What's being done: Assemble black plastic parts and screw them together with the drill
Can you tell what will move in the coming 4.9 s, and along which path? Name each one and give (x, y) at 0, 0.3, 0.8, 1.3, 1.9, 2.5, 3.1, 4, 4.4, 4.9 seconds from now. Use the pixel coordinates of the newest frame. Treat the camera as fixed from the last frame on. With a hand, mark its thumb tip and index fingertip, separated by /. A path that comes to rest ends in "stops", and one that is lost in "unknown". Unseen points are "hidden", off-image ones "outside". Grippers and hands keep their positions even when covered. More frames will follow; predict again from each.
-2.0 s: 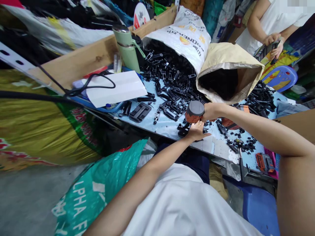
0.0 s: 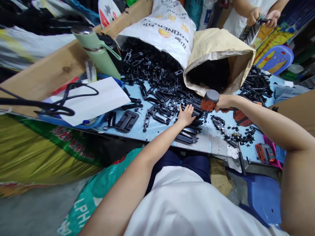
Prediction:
orange cordless drill: (214, 103) (214, 107) (212, 116) (210, 125) (223, 139) (266, 136) (263, 137) stops
bunch of assembled black plastic stands: (189, 130) (189, 130) (189, 130) (189, 130) (189, 130) (189, 130) (189, 130) (186, 130) (174, 144) (123, 183)
green woven sack: (96, 193) (96, 193) (96, 193) (96, 193) (96, 193) (96, 193) (96, 193) (96, 193) (96, 193) (96, 222)
left hand: (195, 116)/(194, 107) (198, 132)/(195, 121) (193, 143)/(194, 128) (192, 141)/(193, 128) (190, 142)/(192, 128) (177, 139)/(174, 137) (184, 144)/(182, 143) (183, 131)/(184, 130) (163, 154)/(168, 145) (105, 181)/(109, 182)
right hand: (213, 114)/(212, 112) (215, 119)/(215, 118) (214, 126)/(215, 125) (214, 134)/(213, 130) (220, 148)/(218, 144) (256, 134)/(260, 135) (196, 111)/(192, 106) unknown

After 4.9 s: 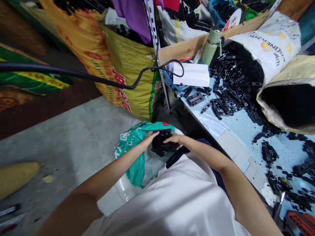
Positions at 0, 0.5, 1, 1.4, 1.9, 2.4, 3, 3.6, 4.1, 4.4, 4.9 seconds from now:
green woven sack: (140, 151) (153, 150) (159, 138) stops
short black plastic link: hidden hidden hidden (224, 126) (234, 133) (235, 138) (248, 145) (234, 138) (230, 137) (227, 136) (223, 135)
flat black plastic base: hidden hidden hidden hidden (281, 121) (241, 144) (245, 146) (234, 152) (230, 150) (232, 148) (232, 147)
long black plastic arm: hidden hidden hidden hidden hidden hidden hidden hidden (310, 158) (260, 160) (239, 158)
left hand: (159, 131)/(158, 134) (167, 123)/(164, 127) (209, 108)/(207, 107) (222, 127)/(223, 125) (229, 134)/(232, 131) (232, 139)/(234, 136) (241, 145)/(245, 142) (231, 144)/(238, 141) (227, 145)/(232, 146) (230, 148)/(233, 146) (232, 156)/(235, 146)
right hand: (161, 145)/(165, 141) (193, 135)/(191, 132) (240, 122)/(237, 122) (263, 99)/(272, 104) (278, 121)/(274, 126) (239, 144)/(243, 139) (246, 149)/(243, 138) (268, 147)/(268, 142) (295, 160)/(298, 159) (260, 167)/(257, 161) (240, 162)/(240, 162)

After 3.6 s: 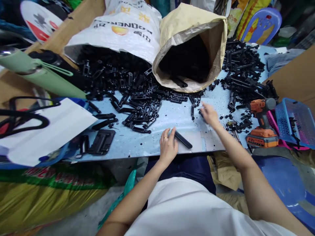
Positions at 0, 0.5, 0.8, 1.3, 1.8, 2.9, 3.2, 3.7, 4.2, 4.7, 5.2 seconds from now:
short black plastic link: (170, 133) (166, 136) (164, 137) (160, 140) (158, 140) (172, 144) stops
flat black plastic base: (183, 140) (182, 140) (182, 136) (180, 137) stops
long black plastic arm: hidden (227, 90) (200, 130) (190, 140) (188, 140) (195, 139) (196, 138) (199, 138) stops
left hand: (175, 138)/(177, 129) (175, 140)/(180, 135) (179, 138)/(181, 134) (185, 145)/(182, 133) (184, 146)/(179, 133) (193, 110)/(195, 107) (197, 100)/(198, 102) (168, 122)/(172, 121) (157, 135)/(165, 135) (162, 133)/(166, 130) (168, 132)/(169, 125)
right hand: (200, 109)/(199, 104) (223, 99)/(225, 96) (204, 134)/(202, 128) (194, 143)/(196, 139) (192, 142)/(195, 138) (198, 141)/(200, 137) (202, 135)/(202, 132) (223, 118)/(220, 117) (209, 114)/(208, 112) (200, 77)/(200, 68) (206, 80)/(204, 85)

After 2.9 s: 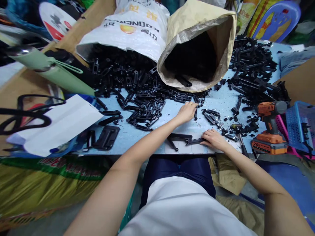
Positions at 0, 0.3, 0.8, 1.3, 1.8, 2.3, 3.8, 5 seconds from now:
left hand: (196, 111)/(199, 108) (201, 101)/(202, 103) (170, 122)/(174, 122) (159, 135)/(166, 135) (164, 133)/(168, 130) (169, 132)/(170, 125) (174, 129)/(175, 126) (174, 142)/(172, 145)
right hand: (199, 143)/(202, 139) (204, 137)/(204, 134) (227, 121)/(224, 120) (213, 116)/(212, 114) (205, 78)/(206, 68) (212, 81)/(210, 86) (189, 102)/(186, 99) (168, 138)/(162, 136)

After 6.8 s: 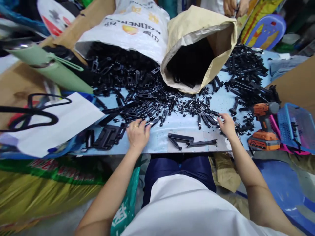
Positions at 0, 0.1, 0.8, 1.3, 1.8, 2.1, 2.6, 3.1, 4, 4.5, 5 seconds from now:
flat black plastic base: (181, 138) (181, 138) (181, 138) (184, 137) (191, 139) (191, 139) (196, 164) (198, 145) (181, 111) stops
long black plastic arm: (202, 143) (202, 143) (202, 143) (197, 140) (200, 139) (199, 140) (205, 168) (199, 147) hidden hidden hidden
flat black plastic base: hidden hidden hidden hidden hidden hidden hidden hidden (187, 86) (190, 129) (187, 131)
left hand: (148, 125)/(147, 122) (165, 131)/(166, 126) (187, 120)/(186, 118) (174, 134)/(175, 133) (193, 144)/(192, 134) (193, 144)/(192, 135) (192, 157)/(186, 158) (195, 158)/(195, 138) (147, 94)/(148, 93) (172, 135)/(170, 134) (178, 130)/(180, 124)
right hand: (217, 117)/(215, 115) (227, 112)/(224, 110) (199, 113)/(197, 111) (198, 129)/(196, 128) (197, 141)/(193, 136) (198, 143)/(193, 136) (210, 166)/(209, 158) (193, 135)/(186, 133) (188, 89)/(191, 92) (190, 135)/(193, 127) (186, 127)/(182, 120)

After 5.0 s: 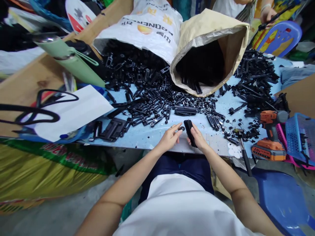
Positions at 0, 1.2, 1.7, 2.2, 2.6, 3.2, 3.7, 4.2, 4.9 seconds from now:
short black plastic link: (181, 128) (187, 126) (176, 132) (168, 137) (167, 138) (178, 142) (178, 142) (179, 142) (181, 146)
flat black plastic base: (190, 132) (191, 129) (190, 141) (188, 139) (188, 141) (186, 136) (186, 136) (185, 136) (188, 137)
long black plastic arm: (238, 109) (238, 109) (236, 112) (198, 145) (196, 146) (199, 140) (206, 141) (198, 140) (198, 141)
left hand: (181, 130)/(184, 124) (184, 130)/(187, 120) (181, 137)/(188, 135) (191, 144)/(190, 136) (192, 153)/(189, 139) (199, 118)/(200, 114) (192, 109)/(193, 109) (172, 131)/(175, 132) (181, 140)/(184, 134)
right hand: (189, 128)/(186, 121) (187, 136)/(185, 122) (238, 108)/(234, 109) (196, 148)/(198, 145) (195, 149)/(198, 146) (200, 143)/(202, 140) (234, 116)/(233, 118) (200, 135)/(197, 135) (198, 141)/(195, 138)

